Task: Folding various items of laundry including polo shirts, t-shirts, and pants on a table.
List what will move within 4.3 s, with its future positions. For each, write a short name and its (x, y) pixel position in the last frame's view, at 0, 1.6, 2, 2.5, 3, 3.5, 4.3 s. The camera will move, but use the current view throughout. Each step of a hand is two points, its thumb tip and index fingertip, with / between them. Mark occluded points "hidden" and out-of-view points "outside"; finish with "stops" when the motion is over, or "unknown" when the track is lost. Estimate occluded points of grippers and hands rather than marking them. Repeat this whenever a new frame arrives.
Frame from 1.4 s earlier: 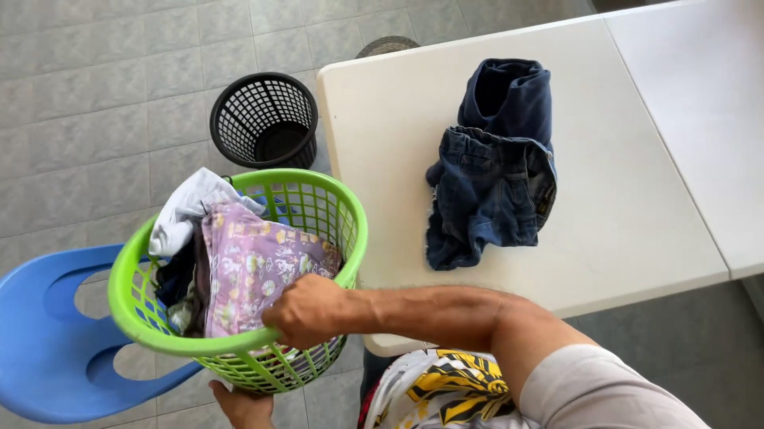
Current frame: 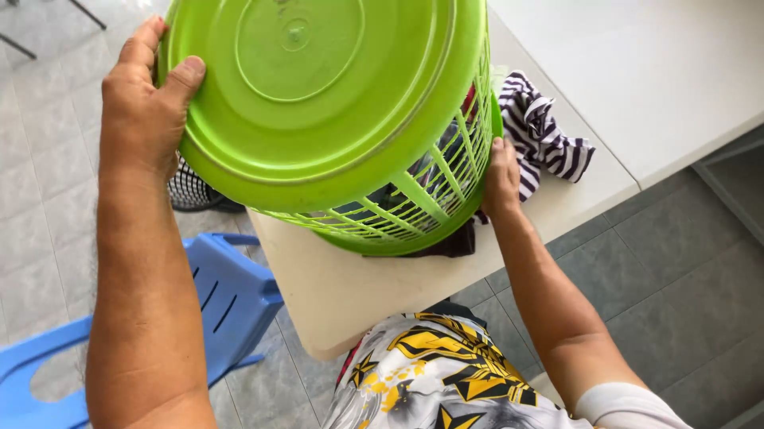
green plastic laundry basket: (334, 119) (72, 300) (188, 284) (177, 255) stops
navy sweatpants: outside outside outside outside outside outside (321, 124)
plaid shorts: hidden (462, 138) (462, 138) (385, 178) (297, 207) (251, 309) (251, 309)
purple and white striped top: (540, 133) (540, 133) (540, 133) (540, 133) (422, 168) (310, 115) (231, 247)
pale green long-sleeve shirt: hidden (513, 51) (513, 51) (513, 51) (513, 51) (513, 51) (272, 184)
left hand: (199, 61)/(172, 16) (107, 291)/(17, 255) (254, 345)/(225, 335) (321, 252)/(316, 233) (357, 185)/(339, 154) (449, 241)/(448, 223) (377, 236)/(342, 209)
right hand: (502, 141)/(488, 135) (234, 338)/(224, 316) (381, 178)/(371, 152) (424, 177)/(444, 162) (447, 194)/(479, 156) (310, 135)/(298, 110) (338, 171)/(354, 177)

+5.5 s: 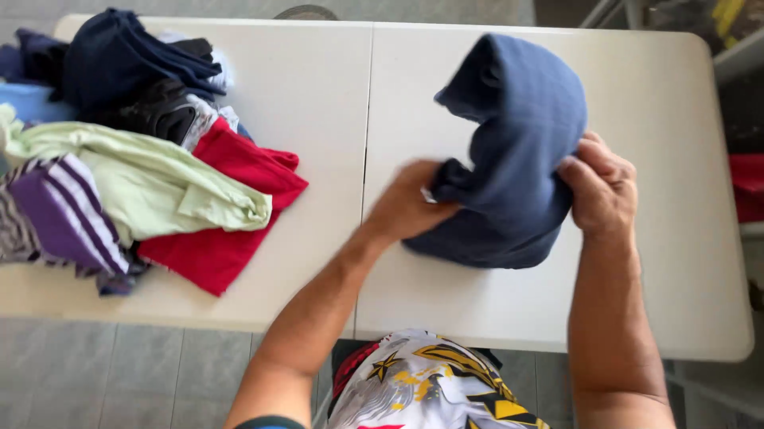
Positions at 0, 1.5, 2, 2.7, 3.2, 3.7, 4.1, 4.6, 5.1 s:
navy sweatpants: (507, 161) (498, 168) (499, 235) (489, 234) (485, 240) (497, 245) (521, 230) (560, 228) (482, 220)
left hand: (460, 194)/(443, 140) (325, 158)/(311, 154) (342, 226)/(318, 220) (333, 228)/(310, 224) (330, 223)/(303, 212) (454, 306)/(459, 289) (477, 288)/(473, 267) (556, 279)/(556, 253) (504, 233)/(502, 223)
right hand: (564, 163)/(557, 157) (714, 234)/(719, 230) (437, 175)/(459, 143) (696, 258)/(663, 247) (685, 294)/(682, 296) (660, 272)/(704, 271) (676, 266)/(706, 261) (742, 253)/outside (609, 259)/(618, 239)

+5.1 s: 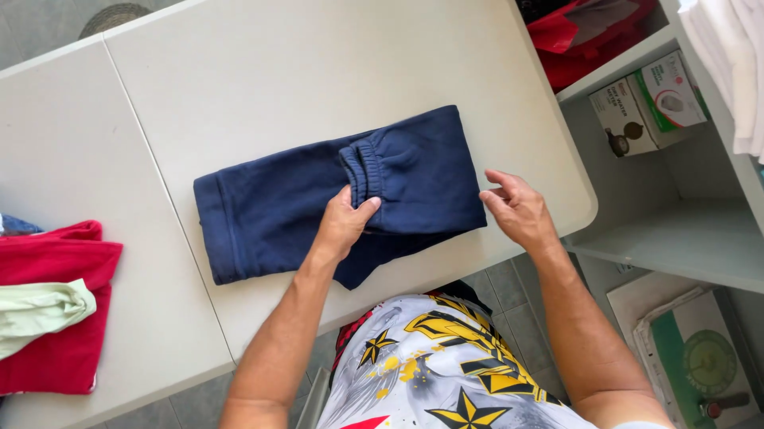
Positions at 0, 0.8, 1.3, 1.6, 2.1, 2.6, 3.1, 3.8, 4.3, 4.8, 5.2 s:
navy sweatpants: (346, 197) (371, 193) (364, 201) (374, 187) (420, 202) stops
left hand: (377, 200)/(377, 188) (367, 173)/(397, 168) (316, 198)/(282, 167) (364, 200)/(350, 166) (429, 268)/(427, 224) (432, 273)/(431, 229) (435, 275)/(433, 229) stops
right hand: (483, 194)/(489, 169) (417, 230)/(407, 187) (412, 203)/(418, 170) (389, 228)/(387, 194) (442, 172)/(459, 146) (446, 179)/(462, 156) (450, 180)/(466, 156) stops

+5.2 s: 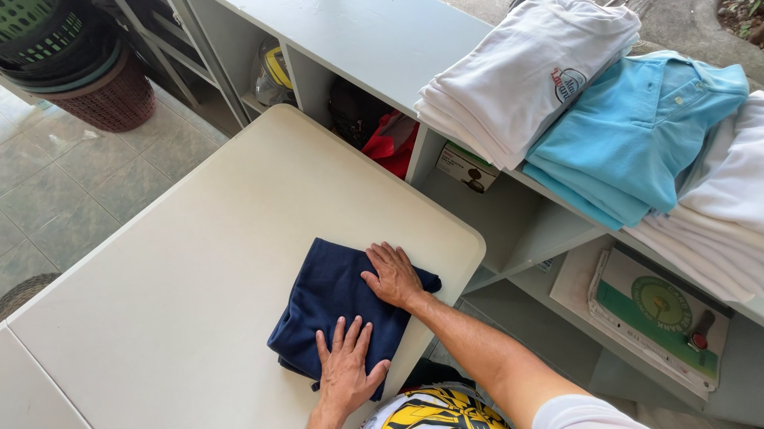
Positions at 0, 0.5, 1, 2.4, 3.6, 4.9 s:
navy sweatpants: (344, 309) (336, 303) (321, 299) (51, 384) stops
navy and white long-sleeve shirt: hidden hidden hidden outside outside (293, 336)
left hand: (385, 363)/(368, 323) (371, 350)/(357, 312) (323, 411)/(307, 381) outside (304, 424)/(302, 401) unknown
right hand: (364, 275)/(370, 250) (359, 272)/(364, 247) (326, 357)/(321, 313) (355, 273)/(352, 246) (307, 363)/(306, 334) (361, 307)/(369, 312)

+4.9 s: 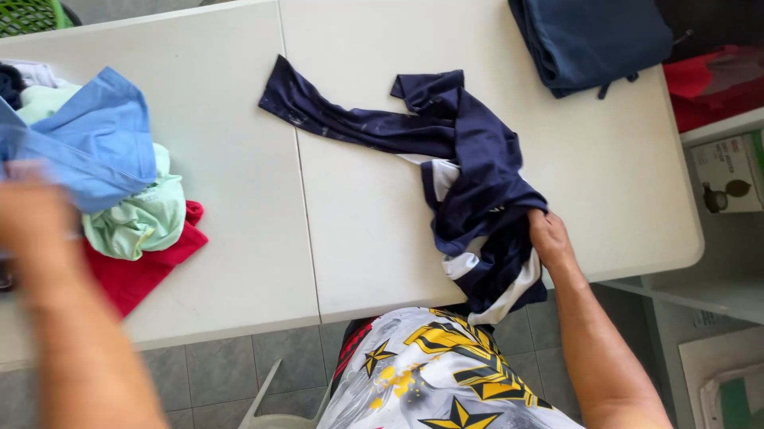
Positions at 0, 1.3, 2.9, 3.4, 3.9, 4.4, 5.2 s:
navy and white long-sleeve shirt: (477, 191) (554, 184) (445, 156) (373, 156) outside (380, 149) (376, 212)

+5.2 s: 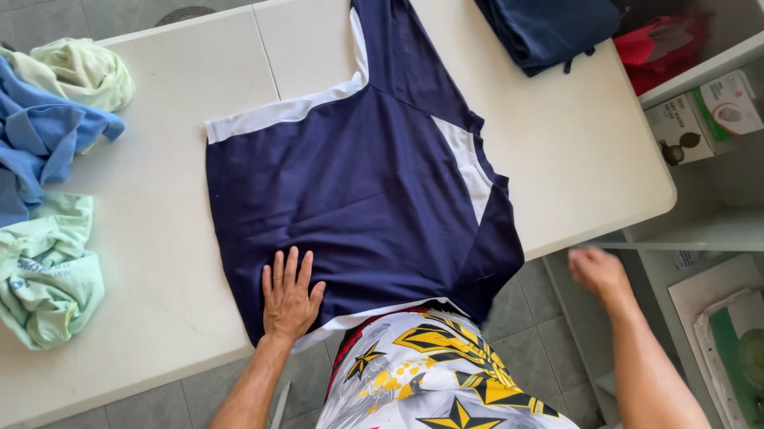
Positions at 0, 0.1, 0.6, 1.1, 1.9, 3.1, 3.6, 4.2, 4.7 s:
navy and white long-sleeve shirt: (358, 203) (358, 207) (370, 210) (362, 169) (345, 115) (375, 150) (389, 152) (345, 140) (350, 140)
left hand: (322, 286)/(308, 253) (324, 288)/(310, 255) (322, 240)/(312, 220) (280, 129)/(258, 107) (313, 212)/(299, 186) (326, 287)/(316, 270) (524, 340)/(519, 330) (405, 118)/(394, 120) (440, 212)/(431, 215)
right hand: (573, 253)/(570, 259) (528, 217)/(537, 220) (493, 163)/(495, 153) (429, 86)/(438, 61) (441, 192)/(444, 161) (514, 344)/(513, 342) (554, 296)/(543, 297) (499, 175)/(487, 180) (506, 159)/(506, 155)

